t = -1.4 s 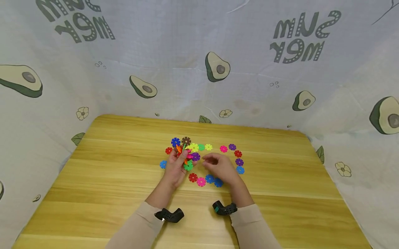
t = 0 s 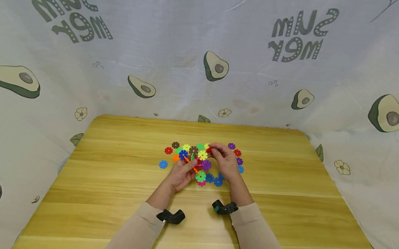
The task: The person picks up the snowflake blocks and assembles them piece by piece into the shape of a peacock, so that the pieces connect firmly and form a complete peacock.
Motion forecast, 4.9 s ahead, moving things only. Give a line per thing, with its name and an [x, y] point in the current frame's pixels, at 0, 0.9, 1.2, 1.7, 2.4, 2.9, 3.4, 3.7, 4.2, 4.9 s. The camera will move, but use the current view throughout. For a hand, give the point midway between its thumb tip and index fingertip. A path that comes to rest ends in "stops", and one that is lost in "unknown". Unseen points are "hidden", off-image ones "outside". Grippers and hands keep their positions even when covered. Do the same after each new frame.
red snowflake block: [209, 151] [205, 148] [199, 143] [199, 144] [205, 149] [205, 150] [206, 152] [205, 152] [212, 153] [210, 157]
brown snowflake block: hidden [224, 167] [225, 167] [222, 164] [210, 152] [209, 154] [210, 156] [209, 156] [214, 159] [209, 162]
right hand: [218, 148] [225, 145] [232, 160] [231, 163] [221, 153] [219, 154] [219, 156] [218, 156] [243, 144] [245, 154]

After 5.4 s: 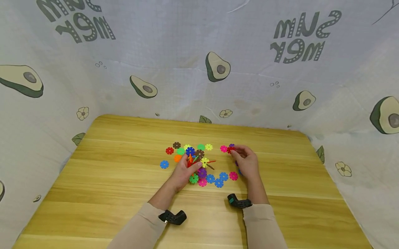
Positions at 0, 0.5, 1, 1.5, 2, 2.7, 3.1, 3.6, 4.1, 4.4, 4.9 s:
multicolored snowflake block assembly: [197, 164] [197, 165] [196, 165] [196, 164] [195, 162] [193, 159] [193, 159] stops
red snowflake block: [212, 162] hidden hidden hidden [210, 156] [205, 148] [201, 145] [200, 145] [200, 145] [200, 145] [197, 142]
brown snowflake block: [210, 167] [211, 169] [210, 167] [210, 165] [210, 162] [207, 153] hidden hidden hidden hidden hidden
red snowflake block: [230, 149] [211, 158] [210, 160] [209, 161] [207, 153] [200, 146] [196, 144] [195, 144] [195, 144] [194, 144] [191, 142]
purple snowflake block: [240, 163] [240, 163] [240, 163] [240, 163] [240, 163] [236, 162] [219, 155] [212, 156] [210, 156] [210, 156] [208, 153]
right hand: [240, 150] [220, 156] [217, 158] [216, 158] [241, 154] [244, 161] [229, 155] [221, 156] [219, 156] [218, 156] [221, 154]

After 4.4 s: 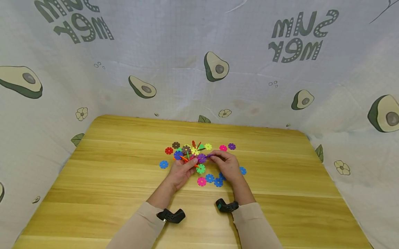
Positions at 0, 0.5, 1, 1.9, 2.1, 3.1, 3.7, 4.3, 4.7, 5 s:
red snowflake block: [199, 145] [196, 142] [196, 144] [191, 142] [191, 142] [193, 143] [194, 142] [198, 142] [200, 142] [202, 146]
brown snowflake block: hidden hidden hidden [196, 145] [195, 144] [197, 146] [198, 145] [201, 145] [201, 147] [202, 151]
purple snowflake block: [209, 156] [207, 153] [207, 153] [203, 150] [203, 150] [204, 151] [204, 150] [207, 152] [206, 156] hidden
pink snowflake block: [223, 148] [223, 148] [220, 155] [211, 153] [208, 154] [207, 156] [206, 156] [208, 159] [204, 161] [202, 165]
purple snowflake block: [231, 146] [231, 146] [231, 146] [231, 146] [231, 146] [231, 146] [227, 150] [223, 153] [214, 151] [208, 155]
left hand: [204, 159] [204, 157] [206, 158] [203, 155] [203, 155] [204, 156] [203, 154] [202, 156] [198, 152] [198, 152]
right hand: [217, 156] [220, 153] [226, 153] [219, 154] [216, 156] [213, 157] [230, 150] [231, 154] [224, 152] [218, 154]

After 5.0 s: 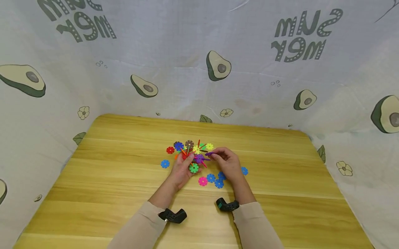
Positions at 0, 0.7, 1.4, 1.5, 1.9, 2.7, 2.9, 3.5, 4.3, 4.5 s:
multicolored snowflake block assembly: [190, 154] [190, 155] [187, 154] [187, 153] [188, 152] [187, 150] [189, 151] [196, 162] stops
red snowflake block: [203, 145] hidden hidden hidden hidden [196, 137] [199, 138] hidden hidden hidden
brown snowflake block: [204, 151] [203, 152] [200, 151] [200, 151] [201, 149] [199, 140] [202, 143] hidden hidden hidden
red snowflake block: [199, 142] [198, 144] [197, 143] [196, 142] [197, 140] [190, 136] [194, 138] hidden hidden hidden
purple snowflake block: [209, 154] [205, 157] [202, 158] [202, 158] [203, 155] [207, 148] hidden hidden hidden hidden
yellow snowflake block: [209, 147] [209, 147] [209, 147] [209, 147] [209, 147] [208, 152] [210, 155] [215, 148] [209, 151] [208, 152]
right hand: [220, 154] [215, 157] [211, 158] [211, 158] [211, 154] [217, 153] [217, 155] [223, 148] [218, 151] [217, 151]

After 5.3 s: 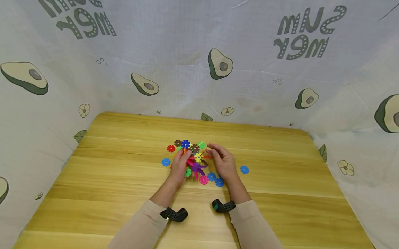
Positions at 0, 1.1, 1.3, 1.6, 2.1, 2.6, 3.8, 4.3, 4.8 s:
yellow snowflake block: [201, 144] [201, 144] [203, 144] [203, 145] [204, 145] [204, 146] hidden [205, 146] [209, 150]
green snowflake block: [203, 145] [203, 145] [203, 145] [203, 145] [203, 145] [203, 145] [203, 145] [206, 150] [208, 154]
right hand: [217, 147] [215, 153] [218, 149] [217, 149] [216, 150] [216, 151] [218, 147] [212, 155] [216, 154]

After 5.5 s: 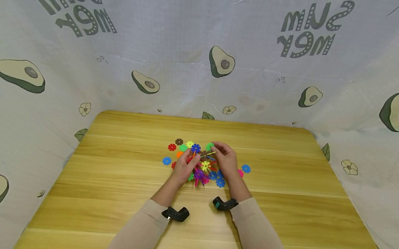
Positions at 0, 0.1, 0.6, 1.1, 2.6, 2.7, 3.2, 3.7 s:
multicolored snowflake block assembly: [199, 165] [199, 165] [198, 165] [198, 165] [187, 143] [186, 144] [185, 144] [188, 146]
yellow snowflake block: [211, 154] [211, 154] [211, 155] [211, 156] [176, 130] [174, 133] [169, 136] [172, 137]
blue snowflake block: [211, 158] [211, 158] [211, 160] [210, 161] [182, 129] [179, 131] [175, 133] [178, 134]
green snowflake block: [210, 147] [211, 147] [209, 150] [208, 152] [173, 135] [172, 137] [169, 142] hidden
pink snowflake block: [205, 180] [205, 180] [205, 180] [205, 180] [203, 175] [204, 173] [206, 167] [210, 151]
left hand: [207, 155] [207, 155] [207, 155] [206, 153] [193, 144] [194, 144] [196, 145] [199, 146]
right hand: [219, 146] [219, 146] [219, 148] [218, 150] [209, 175] [210, 173] [211, 168] [217, 152]

